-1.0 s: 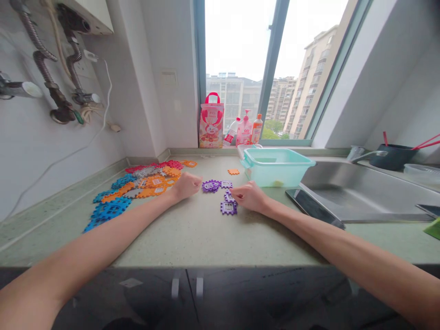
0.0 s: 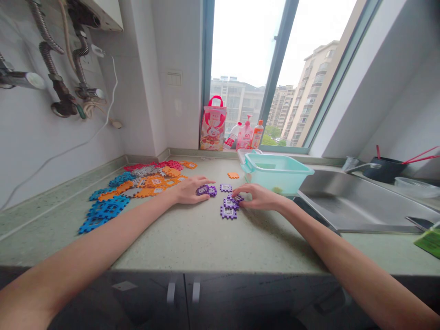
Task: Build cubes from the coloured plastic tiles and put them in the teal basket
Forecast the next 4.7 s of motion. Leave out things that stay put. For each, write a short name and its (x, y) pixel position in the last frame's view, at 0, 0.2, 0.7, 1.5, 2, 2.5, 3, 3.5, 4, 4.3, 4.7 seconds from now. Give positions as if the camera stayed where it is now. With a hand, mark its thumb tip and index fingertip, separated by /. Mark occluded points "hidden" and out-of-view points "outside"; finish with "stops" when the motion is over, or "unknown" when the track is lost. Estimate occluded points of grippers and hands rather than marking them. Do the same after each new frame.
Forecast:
stack of purple tiles: (208, 191) (206, 192) (210, 190) (210, 192) (215, 199) (216, 199) (217, 198) (216, 198) (213, 193) (212, 194) (220, 204)
small bunch of purple tiles: (232, 202) (233, 202) (232, 200) (231, 198) (222, 195) hidden hidden hidden hidden hidden hidden
purple tile with white centre: (226, 188) (226, 188) (226, 188) (226, 188) (226, 188) (226, 188) (229, 190) (217, 193) hidden hidden hidden
purple tile with white centre: (228, 213) (228, 213) (228, 213) (228, 213) (228, 213) (228, 213) (228, 213) (228, 213) (230, 213) (228, 214) (223, 194)
left hand: (210, 197)/(216, 185) (205, 199)/(202, 187) (212, 194)/(211, 185) (210, 199)/(210, 190) (213, 207)/(213, 198) (214, 207)/(215, 197) (213, 207)/(215, 197) (214, 206)/(213, 198) (210, 202)/(210, 194) (211, 203)/(211, 195) (218, 213)/(218, 205)
right hand: (241, 204)/(231, 200) (242, 206)/(234, 201) (234, 205)/(232, 197) (236, 205)/(230, 196) (225, 202)/(221, 192) (228, 190)/(222, 183) (229, 191)/(230, 189) (220, 199)/(221, 193) (232, 217)/(230, 207) (232, 220)/(227, 210) (225, 201)/(221, 195)

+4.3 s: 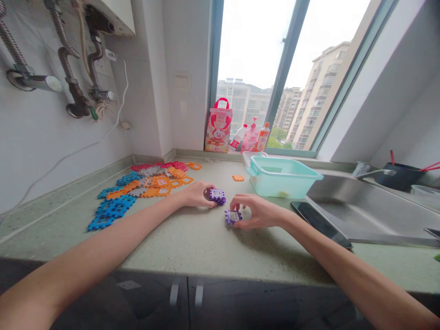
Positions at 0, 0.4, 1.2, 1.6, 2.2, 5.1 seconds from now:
stack of purple tiles: (217, 196) (225, 207) (227, 206) (228, 206) (228, 207) hidden
purple tile with white centre: (233, 217) (228, 197) hidden hidden hidden hidden
left hand: (215, 206)/(216, 197) (223, 216)/(222, 208) (213, 205)/(213, 195) (215, 193)/(215, 194) (214, 190)/(214, 194) (213, 187)/(208, 193)
right hand: (237, 224)/(232, 213) (230, 205)/(226, 198) (232, 220)/(226, 194) (228, 221)/(219, 194) (227, 217)/(219, 197) unknown

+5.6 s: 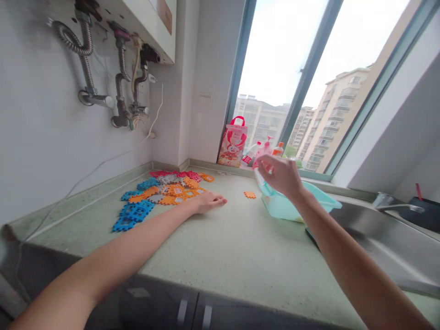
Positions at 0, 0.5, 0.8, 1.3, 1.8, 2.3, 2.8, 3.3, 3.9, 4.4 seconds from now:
left hand: (228, 202)/(221, 208) (217, 207)/(217, 204) (182, 177)/(181, 177) (149, 200)/(150, 188) (160, 190)/(158, 188) (164, 204)/(171, 195) (136, 195)/(141, 187) (191, 191)/(191, 187) (162, 195)/(168, 186) (184, 203)/(187, 196)
right hand: (262, 168)/(258, 167) (239, 204)/(240, 191) (240, 204)/(239, 193) (240, 204)/(238, 194) (240, 204)/(237, 199) stops

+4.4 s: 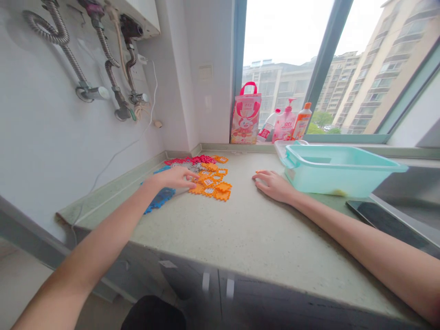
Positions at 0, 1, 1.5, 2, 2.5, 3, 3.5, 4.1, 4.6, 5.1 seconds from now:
stack of orange tiles: hidden (221, 200) (221, 200) (221, 200) (221, 200) (222, 198) (220, 200) (223, 204) (217, 189) (219, 191)
bunch of orange tiles: hidden (258, 199) (258, 199) (258, 199) (258, 199) (259, 197) (252, 187) (240, 204) (240, 202) (239, 210)
orange frame tile: (221, 159) (221, 159) (224, 157) (232, 163) (234, 172) stops
left hand: (196, 186)/(199, 179) (221, 169)/(214, 168) (227, 159)/(226, 157) (233, 168)/(236, 166) (232, 181)/(236, 174) (222, 204)/(221, 192) (214, 206)/(219, 195) (219, 217)/(220, 204) (213, 196)/(213, 185) (217, 200)/(217, 191)
right hand: (257, 183)/(252, 179) (256, 182)/(251, 177) (256, 181)/(252, 176) (258, 179)/(254, 168) (259, 181)/(252, 174) (257, 205)/(259, 198) (251, 190)/(249, 185) (238, 215)/(237, 207) (242, 199)/(240, 201) (240, 223)/(238, 207)

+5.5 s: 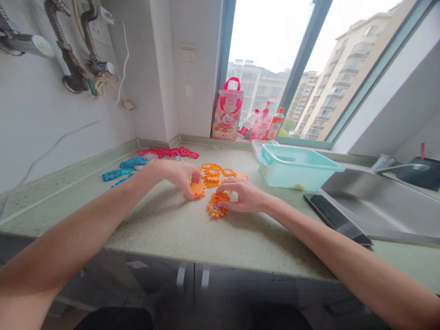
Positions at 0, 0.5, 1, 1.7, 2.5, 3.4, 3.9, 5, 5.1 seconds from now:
stack of orange tiles: (197, 189) (197, 188) (198, 189) (203, 191) (210, 197) (211, 191) (210, 192) (207, 189) (207, 189)
bunch of orange tiles: (219, 205) (218, 210) (218, 209) (222, 206) (221, 212) (221, 215) (219, 218) (229, 206) (232, 205)
left hand: (193, 200)/(195, 189) (192, 202)/(201, 185) (190, 201)/(202, 184) (192, 194)/(204, 186) (186, 196)/(197, 181) (207, 203)/(218, 192) (207, 204)/(213, 191) (206, 201)/(208, 192) (205, 198)/(205, 189)
right hand: (218, 206)/(216, 200) (219, 225)/(213, 208) (216, 223)/(214, 212) (218, 216)/(212, 199) (215, 203)/(211, 197) (223, 226)/(216, 224) (232, 231)/(214, 231) (227, 218)/(230, 209) (230, 213)/(231, 205)

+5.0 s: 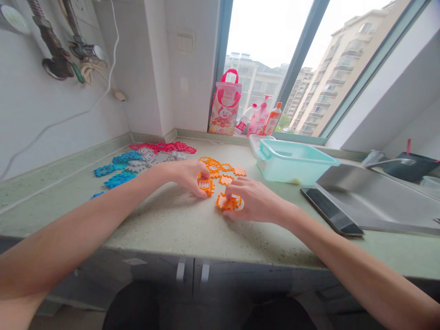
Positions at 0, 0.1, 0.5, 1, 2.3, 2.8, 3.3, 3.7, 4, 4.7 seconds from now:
stack of orange tiles: (206, 185) (205, 185) (195, 170) (195, 173) (225, 190) stops
bunch of orange tiles: (228, 202) (231, 200) (235, 196) (235, 182) (231, 182) hidden hidden hidden hidden hidden
left hand: (205, 197)/(206, 187) (204, 194)/(204, 184) (194, 179)/(194, 170) (194, 182)/(195, 171) (229, 205)/(229, 192) (203, 159)/(210, 163) (210, 175)/(210, 168) (217, 177)/(213, 175) (205, 168)/(205, 159) (207, 160)/(205, 158)
right hand: (227, 213)/(230, 205) (230, 208)/(231, 200) (235, 206)/(235, 196) (236, 188)/(234, 181) (233, 193)/(226, 183) (238, 179)/(231, 171) (239, 177)/(234, 175) (228, 173)/(231, 167) (219, 176)/(223, 172) (233, 168)/(229, 166)

